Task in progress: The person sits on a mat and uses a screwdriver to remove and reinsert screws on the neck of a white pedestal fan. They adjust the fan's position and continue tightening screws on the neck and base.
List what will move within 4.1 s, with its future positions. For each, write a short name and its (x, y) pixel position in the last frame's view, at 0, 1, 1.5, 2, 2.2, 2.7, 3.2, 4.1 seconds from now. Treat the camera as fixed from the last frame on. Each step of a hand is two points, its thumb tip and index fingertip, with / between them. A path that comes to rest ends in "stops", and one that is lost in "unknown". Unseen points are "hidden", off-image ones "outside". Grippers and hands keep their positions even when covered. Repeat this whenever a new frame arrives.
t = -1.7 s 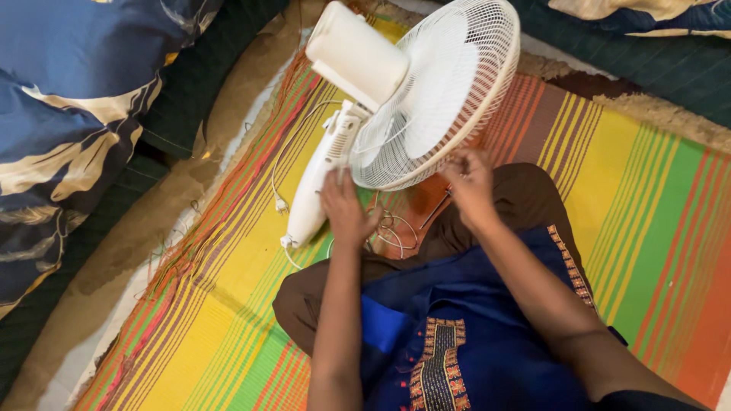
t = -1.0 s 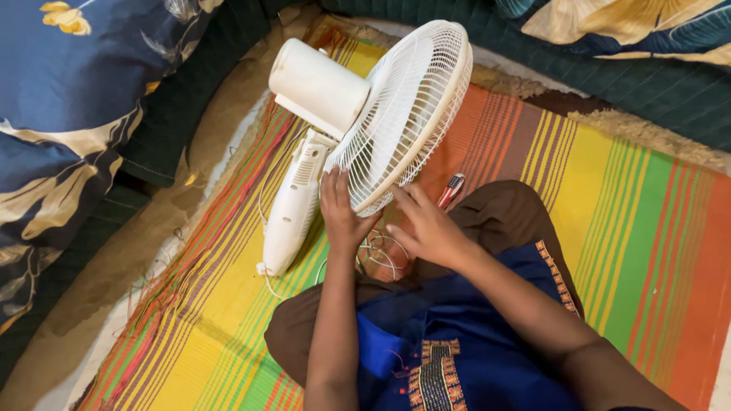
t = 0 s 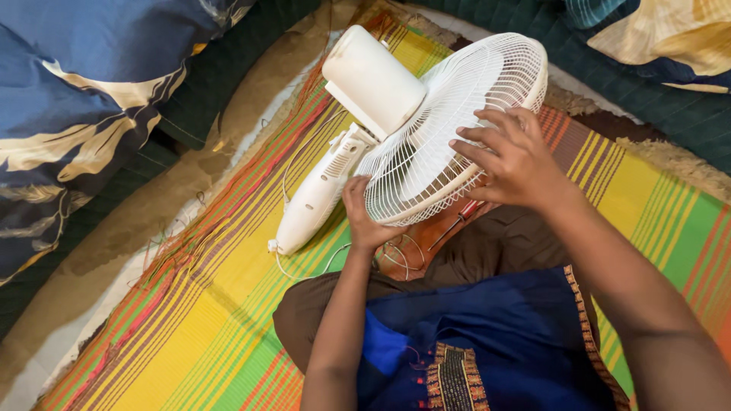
white pedestal fan: (413, 128) (432, 130) (443, 115) (420, 113) (399, 113) (345, 107) (314, 136) (319, 152)
left hand: (408, 221)/(370, 179) (365, 202)/(331, 177) (389, 193)/(359, 167) (391, 196)/(367, 174) (389, 193)/(366, 171) (368, 171)/(348, 171) (364, 176)/(350, 178) (299, 181)/(256, 177)
right hand: (471, 194)/(454, 145) (437, 166)/(515, 103) (532, 98)/(585, 20) (485, 76)/outside (436, 76)/outside (369, 87)/outside (314, 151)/(290, 108) (418, 195)/(414, 155)

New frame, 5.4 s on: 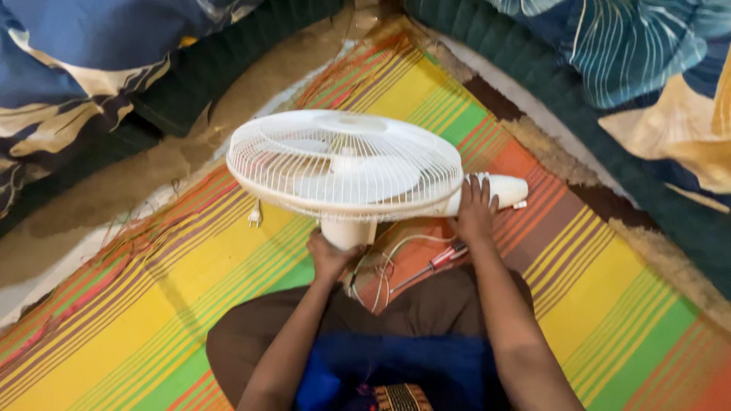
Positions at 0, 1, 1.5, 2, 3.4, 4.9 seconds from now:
white pedestal fan: (363, 192) (370, 172) (370, 172) (370, 172) (359, 177) (361, 175)
screwdriver with stars-and-stripes handle: (432, 266) (447, 288) (480, 335) (516, 338) (470, 249) (478, 262)
left hand: (361, 248)/(326, 230) (377, 301)/(362, 276) (374, 295)/(365, 281) (371, 279)/(371, 272) (379, 260)/(364, 223) (378, 258)/(362, 219)
right hand: (452, 221)/(467, 180) (449, 243)/(465, 228) (464, 251)/(474, 241) (524, 247)/(538, 241) (459, 219)/(477, 210) (455, 223)/(471, 207)

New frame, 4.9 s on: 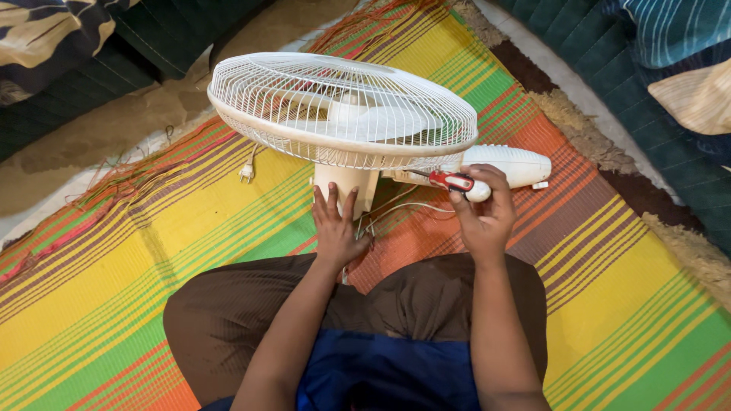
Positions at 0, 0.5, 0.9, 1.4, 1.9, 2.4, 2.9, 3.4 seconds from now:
screwdriver with stars-and-stripes handle: (445, 179) (437, 203) (450, 187) (440, 182) (439, 186) (443, 186) (435, 195) (472, 186)
right hand: (454, 193)/(474, 175) (434, 214)/(439, 197) (457, 203)/(474, 190) (447, 197)/(463, 185) (466, 192)/(472, 190) (461, 186)/(481, 186) (453, 225)/(461, 225) (535, 183)/(527, 188)

